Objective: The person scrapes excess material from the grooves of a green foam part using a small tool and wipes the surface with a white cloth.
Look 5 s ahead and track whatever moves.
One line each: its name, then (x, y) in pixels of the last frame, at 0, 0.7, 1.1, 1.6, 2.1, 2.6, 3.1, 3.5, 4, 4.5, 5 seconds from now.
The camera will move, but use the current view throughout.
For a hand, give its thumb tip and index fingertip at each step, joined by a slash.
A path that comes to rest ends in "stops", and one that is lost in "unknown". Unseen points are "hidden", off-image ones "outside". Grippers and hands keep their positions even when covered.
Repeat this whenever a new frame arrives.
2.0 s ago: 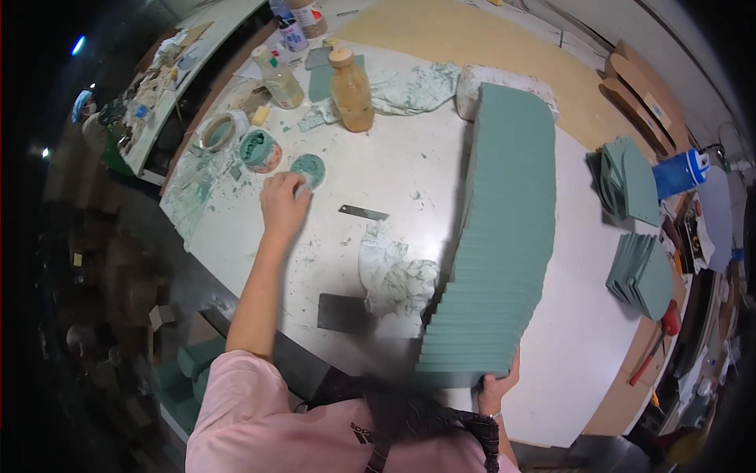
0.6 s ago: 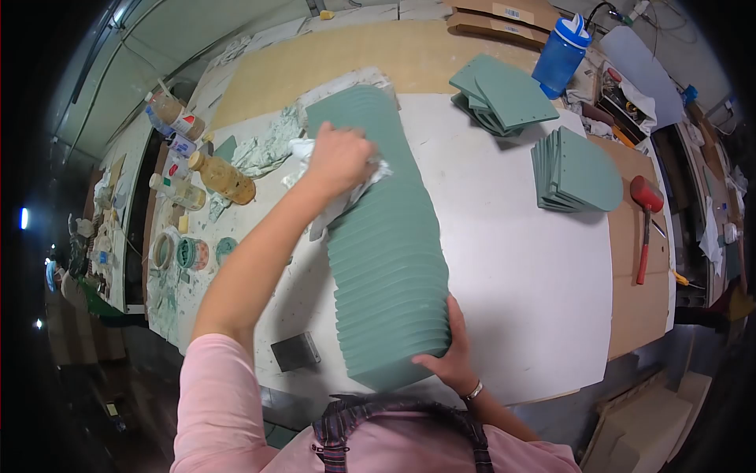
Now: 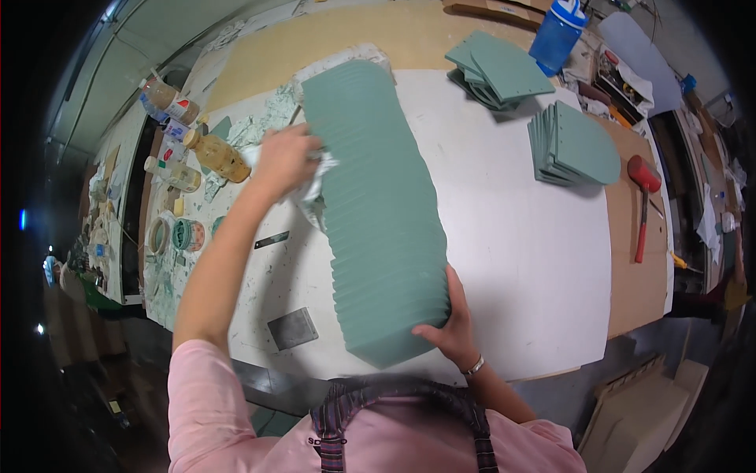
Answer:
crumpled white wiping cloth: (308, 183) (353, 221) (346, 220) (341, 242) (369, 231) (348, 225) (333, 248) (320, 291) (301, 298) stops
green-coated scraper blade: hidden hidden hidden hidden hidden hidden hidden hidden (225, 263) (231, 252) (224, 248)
left hand: (313, 163)/(315, 156) (428, 261)/(427, 258) (392, 267)/(400, 259) (357, 268)/(361, 261) (392, 237)/(396, 223) (395, 231)/(398, 219) (367, 251)/(367, 242) (317, 267)/(314, 256) (236, 278)/(233, 268) (226, 259)/(224, 257) (224, 260)/(225, 261)
right hand: (411, 330)/(452, 267) (405, 326)/(450, 264) (404, 323)/(449, 265) (401, 322)/(446, 265) (402, 327)/(445, 269) (403, 327)/(446, 269) (406, 329)/(449, 271) (408, 335)/(440, 280) (415, 335)/(452, 282) (421, 336)/(466, 280) (411, 335)/(449, 282)

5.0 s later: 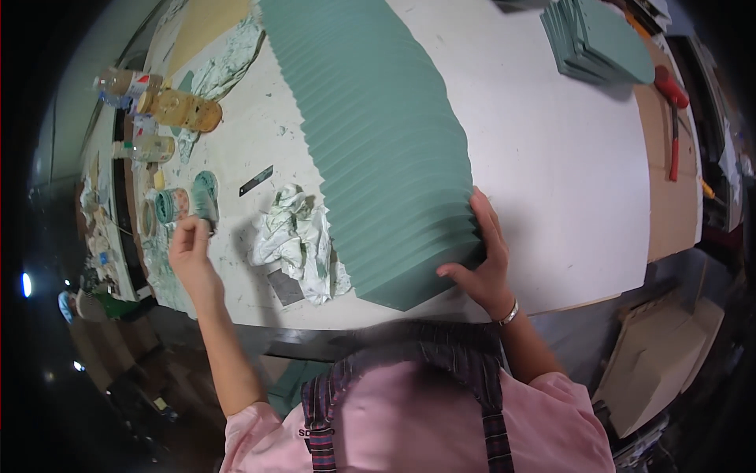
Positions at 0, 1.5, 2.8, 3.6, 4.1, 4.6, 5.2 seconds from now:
green-coated scraper blade: (201, 207) (388, 189) (385, 172) (392, 169) (373, 217) (329, 197) (314, 175)
left hand: (203, 221)/(204, 222) (370, 189)/(355, 188) (377, 174)/(361, 166) (377, 168)/(360, 162) (365, 218)/(337, 221) (319, 201)/(298, 212) (304, 179)/(287, 190)

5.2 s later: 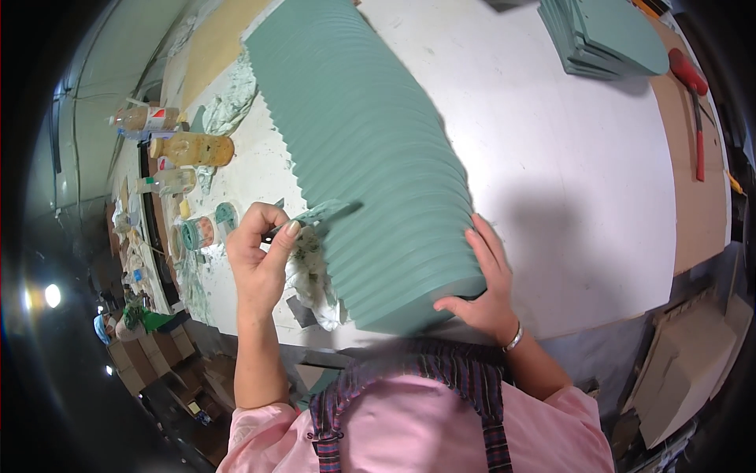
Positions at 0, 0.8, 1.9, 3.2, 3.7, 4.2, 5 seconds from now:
green-coated scraper blade: (308, 218) (308, 168) (281, 163) (272, 143) (265, 135) (265, 109) (254, 86)
left hand: (299, 223)/(285, 233) (298, 174)/(288, 188) (271, 171)/(269, 184) (264, 157)/(260, 163) (257, 147)/(256, 155) (258, 120)/(256, 128) (249, 96)/(246, 103)
right hand: (434, 304)/(466, 232) (438, 308)/(474, 231) (444, 312)/(482, 232) (456, 310)/(497, 236) (457, 309)/(501, 233) (455, 311)/(510, 232) (464, 311)/(519, 239)

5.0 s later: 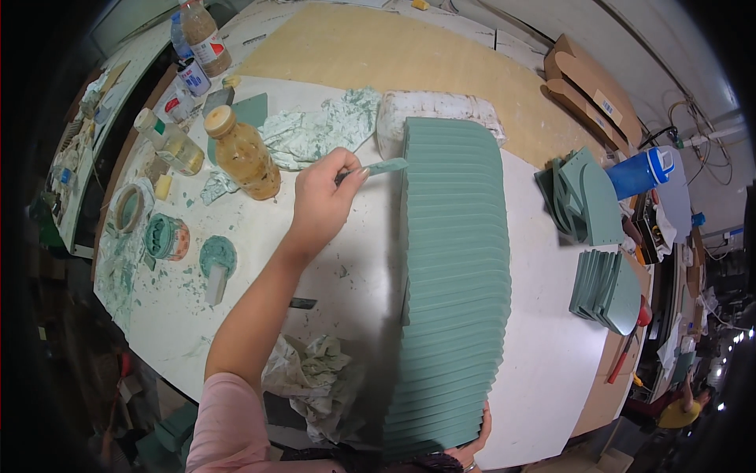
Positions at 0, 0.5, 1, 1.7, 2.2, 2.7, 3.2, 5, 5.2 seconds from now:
green-coated scraper blade: (377, 168) (396, 157) (388, 155) (364, 157) (198, 259) hidden hidden (279, 330) (279, 330)
small grey sanding block: (216, 284) (216, 284) (216, 284) (216, 284) (216, 284) (215, 285) (216, 283) (421, 186) (413, 206)
left hand: (363, 172)/(353, 176) (376, 152)/(362, 149) (376, 148)/(362, 146) (394, 153)/(382, 151) (214, 257)/(212, 263) (219, 291)/(206, 277) (224, 292)/(214, 283) (396, 192)/(414, 172) (389, 213)/(412, 192)
right hand: (442, 448)/(489, 406) (444, 450)/(488, 406) (444, 448)/(489, 405) (464, 421)/(498, 402) (457, 434)/(500, 398) (450, 440)/(494, 397) (446, 443)/(488, 398) (433, 449)/(477, 408) (432, 451)/(476, 408)

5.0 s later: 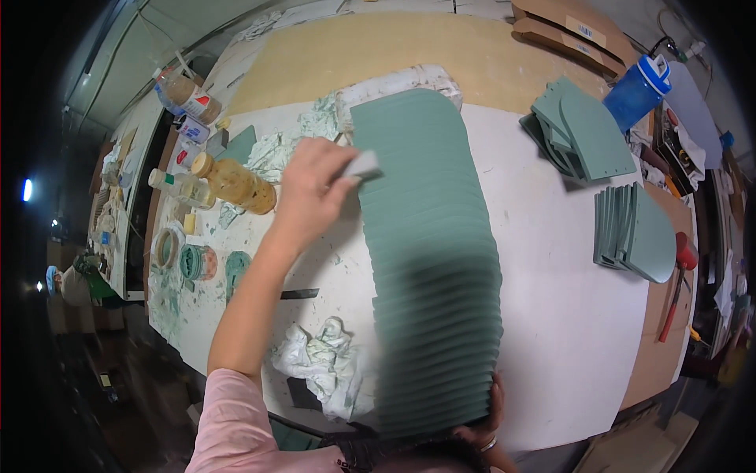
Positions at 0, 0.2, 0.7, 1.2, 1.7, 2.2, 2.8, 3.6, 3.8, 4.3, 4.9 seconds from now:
small grey sanding block: (360, 166) (359, 185) (359, 191) (426, 166) (341, 126) (419, 97) (324, 89) (353, 107) (363, 100) (364, 96) (333, 115)
left hand: (347, 176)/(354, 155) (347, 197)/(358, 173) (339, 200)/(349, 177) (409, 173)/(421, 154) (347, 143)/(344, 125) (411, 106)/(394, 96) (335, 97)/(322, 94) (349, 117)/(349, 101) (359, 113)/(361, 97) (353, 106)/(363, 93) (323, 128)/(331, 111)

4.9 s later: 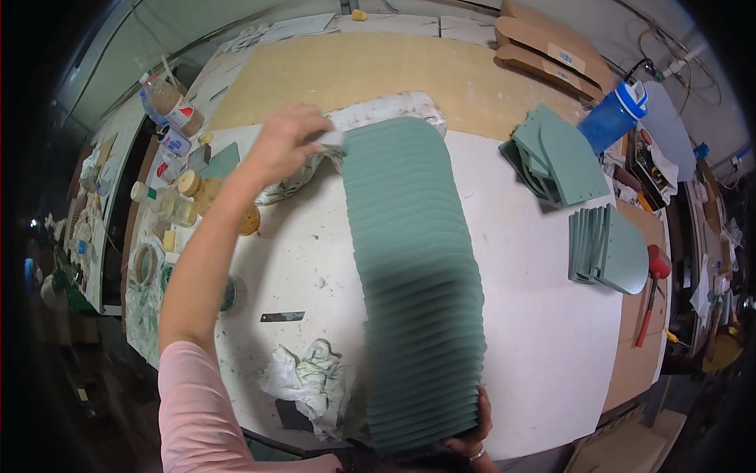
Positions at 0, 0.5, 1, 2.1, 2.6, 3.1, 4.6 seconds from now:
small grey sanding block: (330, 140) (341, 168) (360, 155) (330, 158) (360, 154) (341, 171) (343, 206)
left hand: (315, 151)/(324, 133) (330, 176)/(340, 158) (341, 166)/(348, 150) (340, 170)/(327, 156) (355, 168)/(341, 155) (337, 183)/(328, 170) (335, 218)/(339, 199)

